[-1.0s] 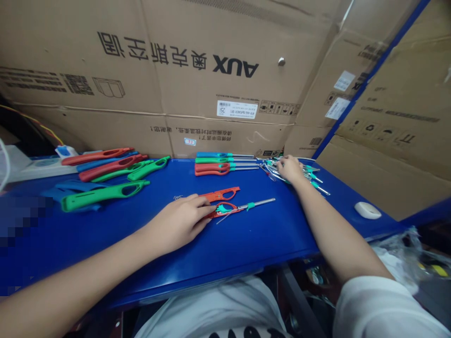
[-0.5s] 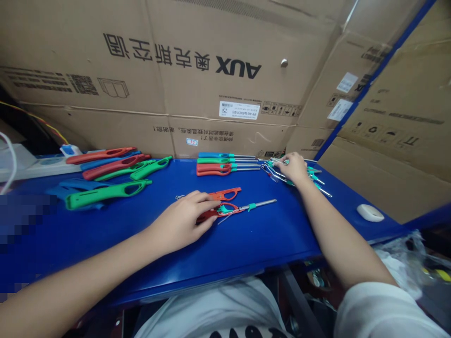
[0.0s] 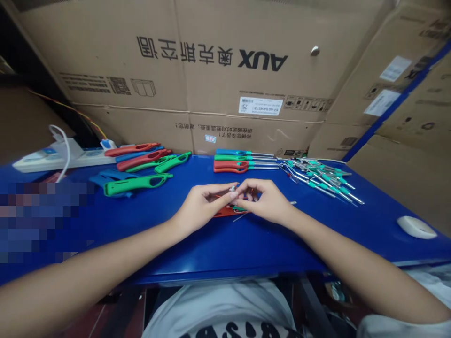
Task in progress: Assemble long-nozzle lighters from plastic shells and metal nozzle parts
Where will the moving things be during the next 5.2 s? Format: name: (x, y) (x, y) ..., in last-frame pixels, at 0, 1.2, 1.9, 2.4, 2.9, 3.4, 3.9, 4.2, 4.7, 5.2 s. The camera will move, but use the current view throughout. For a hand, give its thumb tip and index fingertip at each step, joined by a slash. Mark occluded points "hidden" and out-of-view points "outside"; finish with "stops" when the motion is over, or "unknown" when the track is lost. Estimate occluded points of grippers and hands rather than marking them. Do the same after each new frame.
red lighter body with metal nozzle: (233, 211) (236, 209) (240, 208) stops
small white lighter fitting: (233, 191) (229, 193) (236, 200) stops
left hand: (237, 195)/(239, 185) (236, 192)/(229, 194) (238, 200)/(236, 209) (239, 200)/(238, 205) (238, 202)/(239, 202) (238, 203)/(240, 203) (239, 202)/(240, 203) (239, 203)/(240, 204) (241, 204)/(240, 210) (236, 207)/(237, 203)
right hand: (231, 201)/(236, 199) (239, 207)/(243, 204) (241, 200)/(241, 200) (242, 202)/(241, 203) (243, 202)/(243, 204) (243, 203)/(244, 204) (244, 203)/(243, 204) (244, 204)/(244, 204) (242, 204)/(242, 205) (241, 198)/(245, 202)

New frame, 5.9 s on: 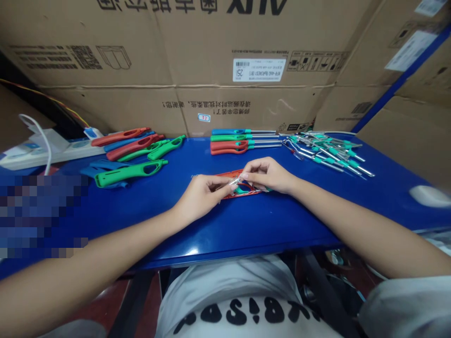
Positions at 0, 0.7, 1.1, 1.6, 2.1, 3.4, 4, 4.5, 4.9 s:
small white lighter fitting: (236, 182) (236, 182) (236, 183) (236, 184) (235, 184) (233, 190) stops
left hand: (239, 187)/(240, 185) (239, 186)/(240, 186) (239, 188)/(240, 190) (238, 189)/(240, 183) (240, 187)/(241, 185) (231, 193)/(229, 192) (229, 192)/(230, 192) (231, 194)/(228, 194) (231, 193)/(227, 195)
right hand: (240, 178)/(245, 181) (240, 177)/(245, 182) (237, 179)/(243, 182) (237, 176)/(246, 183) (237, 180)/(243, 183) (242, 183)/(245, 181) (237, 186)/(245, 183) stops

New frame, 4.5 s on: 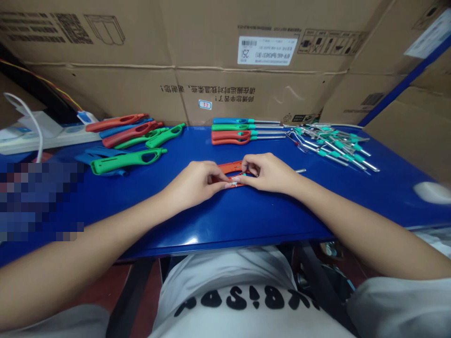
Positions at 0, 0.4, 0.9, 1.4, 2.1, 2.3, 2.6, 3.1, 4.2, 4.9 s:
red lighter body with metal nozzle: (237, 183) (238, 183) (242, 181) (243, 180) (244, 180) (244, 181) (244, 180) (245, 180) (247, 180) (241, 183)
red shell cover half: (230, 167) (230, 167) (230, 167) (230, 167) (230, 167) (230, 167) (230, 167) (230, 167) (243, 164) (234, 172)
left hand: (232, 185)/(229, 185) (232, 184)/(228, 186) (233, 184)/(232, 179) (235, 187)/(246, 185) (235, 186)/(248, 185) (236, 186)/(249, 186) (235, 188)/(249, 186) (236, 187)/(249, 185) (232, 183)/(242, 180) (225, 181)/(225, 172)
right hand: (236, 180)/(246, 174) (236, 178)/(246, 174) (251, 179)/(249, 173) (256, 182)/(253, 182) (256, 187)/(249, 182) (257, 186)/(250, 184) (260, 181)/(252, 182) (262, 182)/(255, 182) (254, 167)/(254, 168) (249, 180)/(242, 166)

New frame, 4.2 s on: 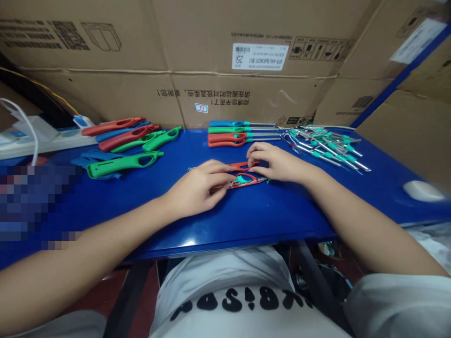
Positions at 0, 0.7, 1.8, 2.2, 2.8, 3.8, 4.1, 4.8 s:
red lighter body with metal nozzle: (242, 181) (237, 185) (236, 184) (236, 177) (233, 169) (231, 162) (232, 163) (233, 172)
red shell cover half: (238, 166) (229, 174) (231, 181) (233, 174) (228, 168) (222, 166) (222, 167) (228, 171)
left hand: (227, 185)/(238, 181) (220, 183)/(221, 174) (220, 190)/(216, 186) (227, 180)/(221, 180) (227, 175)/(231, 168) (221, 159)/(222, 179) (223, 159)/(224, 177) (221, 181)/(220, 172)
right hand: (250, 169)/(250, 170) (245, 181)/(238, 168) (246, 186)/(237, 179) (245, 180)/(244, 179) (248, 166)/(240, 166) (257, 156)/(253, 158) (254, 161)/(250, 158) (245, 173)/(242, 173)

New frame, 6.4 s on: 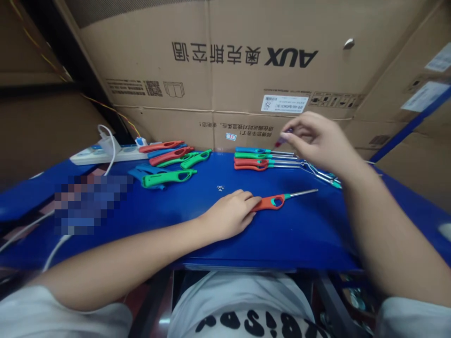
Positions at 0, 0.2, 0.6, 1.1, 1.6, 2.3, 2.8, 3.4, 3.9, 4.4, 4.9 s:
small purple-handled screwdriver: (280, 142) (244, 162) (239, 171) (240, 168) (241, 168) (242, 170) (250, 161) (249, 161) (250, 160) stops
left hand: (254, 213)/(260, 202) (252, 216)/(262, 205) (253, 214)/(264, 204) (256, 213)/(263, 203) (257, 213)/(265, 204) (257, 213)/(265, 206) (248, 192)/(254, 188) (230, 182)/(226, 175) (232, 178)/(226, 176) (219, 184)/(220, 183) (231, 174)/(232, 169)
right hand: (280, 138)/(281, 139) (244, 154)/(247, 155) (239, 166)/(242, 167) (245, 162)/(248, 162) (246, 162)/(248, 162) (245, 165)/(247, 165) (255, 155)/(257, 155) (261, 148)/(263, 152) (261, 147)/(264, 151) (260, 148)/(263, 152) (263, 146)/(266, 150)

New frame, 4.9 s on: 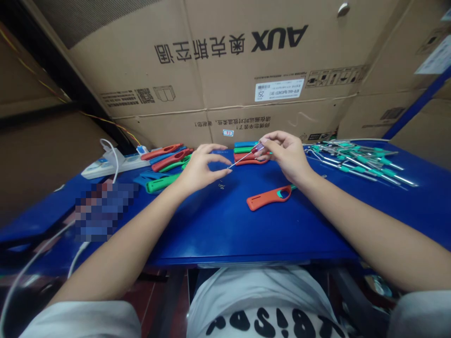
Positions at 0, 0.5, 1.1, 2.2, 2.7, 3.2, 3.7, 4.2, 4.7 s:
small purple-handled screwdriver: (249, 153) (251, 153) (250, 155) (255, 161) (253, 165) (253, 173) stops
left hand: (230, 171)/(231, 166) (231, 172)/(230, 171) (232, 174)/(231, 173) (254, 190)/(252, 191) (253, 193)/(252, 194) (258, 214)/(263, 192) (258, 212)/(264, 195) (259, 211)/(256, 202) (258, 211)/(255, 202)
right hand: (258, 138)/(262, 142) (259, 138)/(263, 141) (257, 140)/(262, 144) (252, 156)/(246, 139) (251, 163)/(240, 146) (247, 174)/(242, 160) stops

